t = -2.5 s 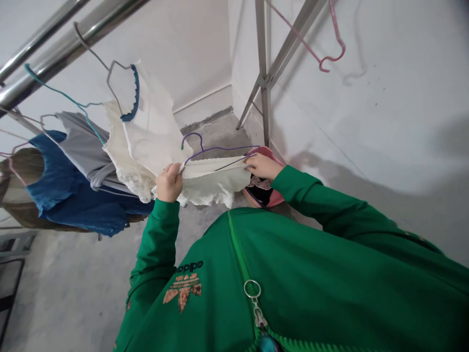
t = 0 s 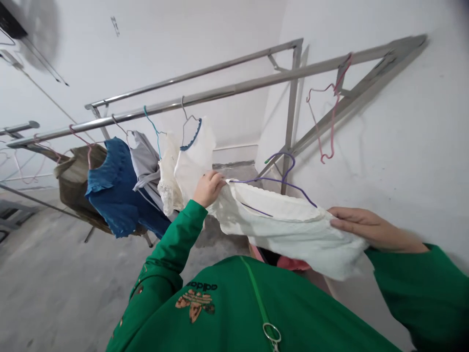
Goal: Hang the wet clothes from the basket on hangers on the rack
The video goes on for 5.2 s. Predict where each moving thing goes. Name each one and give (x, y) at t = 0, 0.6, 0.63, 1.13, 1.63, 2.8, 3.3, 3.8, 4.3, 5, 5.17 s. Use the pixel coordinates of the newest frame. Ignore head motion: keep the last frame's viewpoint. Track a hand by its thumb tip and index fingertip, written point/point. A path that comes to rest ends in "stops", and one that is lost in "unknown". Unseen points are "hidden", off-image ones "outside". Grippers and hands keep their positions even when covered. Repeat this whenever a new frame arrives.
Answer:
white short-sleeved top: (286, 227) (254, 160) (251, 156) (230, 167) (237, 156) stops
purple hanger: (282, 183) (249, 102) (244, 99) (223, 110) hidden hidden (218, 146) stops
black top with lace collar: (270, 257) (270, 257) (270, 257) (270, 257) (270, 257) (281, 220) (205, 218) (173, 227) (174, 233) (161, 254) (156, 258)
left hand: (224, 181)/(224, 177) (224, 221)/(228, 215) (223, 222)/(227, 216) (223, 233)/(227, 229) (247, 267)/(249, 270) (257, 244)/(260, 248) unknown

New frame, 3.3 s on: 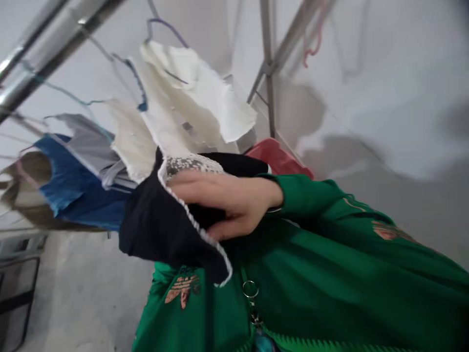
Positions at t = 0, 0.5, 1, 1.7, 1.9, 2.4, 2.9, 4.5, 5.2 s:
black top with lace collar: (176, 215) (156, 227) (156, 235) (147, 267) (145, 272) (149, 272) (147, 249) (211, 218) (180, 224)
dark pink hanger: (315, 39) (315, 39) (315, 39) (315, 39) (315, 39) (315, 39) (315, 39) outside (258, 102)
right hand: (202, 251)/(169, 219) (164, 165)/(163, 172) (177, 163)/(175, 168) (177, 215)/(174, 203) (174, 208)/(177, 204) (156, 211)/(174, 206) (183, 189)/(192, 181) (310, 16)/(307, 13) unknown

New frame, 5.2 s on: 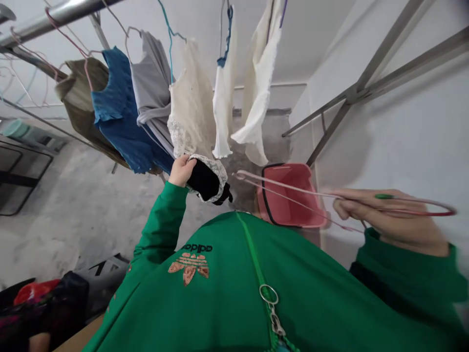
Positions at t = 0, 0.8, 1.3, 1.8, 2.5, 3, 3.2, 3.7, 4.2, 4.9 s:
black top with lace collar: (207, 180) (224, 191) (216, 179) (213, 182) (214, 192) (211, 186) (211, 186) (217, 187) (221, 185) (274, 189)
dark pink hanger: (367, 93) (235, 175) (242, 157) (217, 158) (202, 161) (193, 168) (190, 165) (201, 166) (207, 162) (263, 141)
left hand: (195, 160)/(194, 164) (214, 171)/(218, 171) (205, 164)/(206, 162) (187, 168)/(189, 165) (178, 171)/(183, 168) (172, 166)/(176, 164) (172, 165)/(176, 164) (183, 164)/(185, 162) (194, 167)/(191, 158) (211, 157)/(212, 149)

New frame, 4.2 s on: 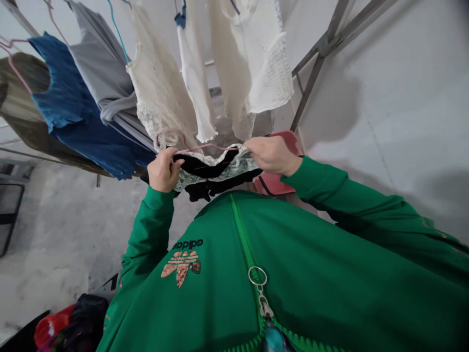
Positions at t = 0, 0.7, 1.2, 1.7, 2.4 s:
black top with lace collar: (213, 172) (269, 161) hidden hidden (322, 44)
dark pink hanger: (192, 150) (255, 101) hidden hidden outside
left hand: (179, 159)/(174, 150) (195, 144)/(194, 135) (222, 144)/(225, 129) (239, 166)/(243, 164) (245, 161)/(246, 160)

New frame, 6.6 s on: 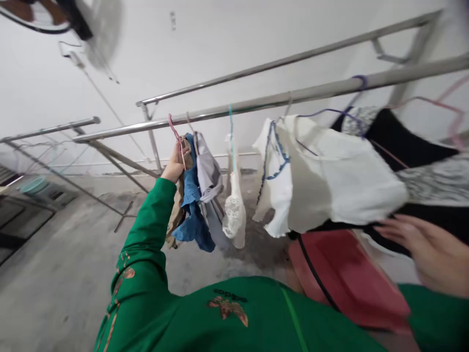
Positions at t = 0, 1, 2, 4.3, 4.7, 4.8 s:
white short-sleeved top: (337, 176) (438, 161) (414, 183) stops
purple hanger: (344, 111) (385, 97) (370, 100) stops
black top with lace collar: (410, 171) outside outside stops
dark pink hanger: (436, 104) outside (457, 93) stops
olive shirt: (176, 210) (413, 201) (325, 185) (438, 293) (408, 281) (398, 277)
blue top: (192, 210) (421, 205) (374, 191) (311, 185) (316, 180) (313, 178)
lavender-gray top: (208, 176) (454, 125) (436, 147) stops
cream lace top: (234, 200) (452, 205) hidden (409, 197) stops
white top with blue trim: (274, 181) (395, 153) (373, 154) stops
light pink hanger: (178, 139) (412, 105) (390, 134) stops
pink hanger: (181, 140) (344, 109) (328, 118) stops
teal hanger: (232, 135) (353, 102) (347, 107) stops
gray hanger: (284, 117) (371, 102) (364, 110) hidden hidden hidden
dark gray hanger: (194, 133) (356, 105) hidden hidden hidden hidden
left hand: (193, 164)/(182, 140) (366, 155)/(332, 126) (337, 215)/(345, 214) (326, 186)/(304, 164) (336, 185)/(301, 168) (337, 192)/(308, 179)

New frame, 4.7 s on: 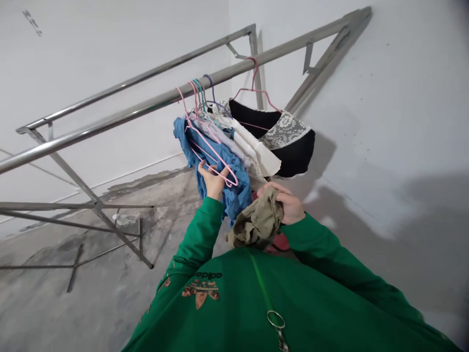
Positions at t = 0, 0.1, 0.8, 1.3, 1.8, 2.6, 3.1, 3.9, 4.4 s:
olive shirt: (256, 220) (254, 219) (242, 219) (254, 223) (312, 191) (255, 219) (255, 219) hidden hidden
blue top: (216, 166) (212, 166) (200, 171) (203, 223) (203, 226) (219, 220) (231, 214) (254, 218) hidden
lavender-gray top: (224, 139) (224, 139) (224, 139) (224, 139) (224, 139) (207, 157) (212, 157) (223, 163) (249, 165)
left hand: (227, 166)/(205, 160) (227, 171)/(210, 168) (236, 198)/(236, 206) (192, 215)/(190, 222) (191, 220)/(187, 226) (214, 202)/(216, 188) (232, 198)/(225, 173) (251, 206)/(254, 202) (275, 202)/(268, 204)
right hand: (269, 197)/(266, 192) (267, 197)/(263, 188) (247, 205)/(239, 181) (266, 204)/(260, 200) (353, 162)/(345, 155) (230, 169)/(233, 159) (243, 180)/(247, 184) (254, 228)/(257, 186) unknown

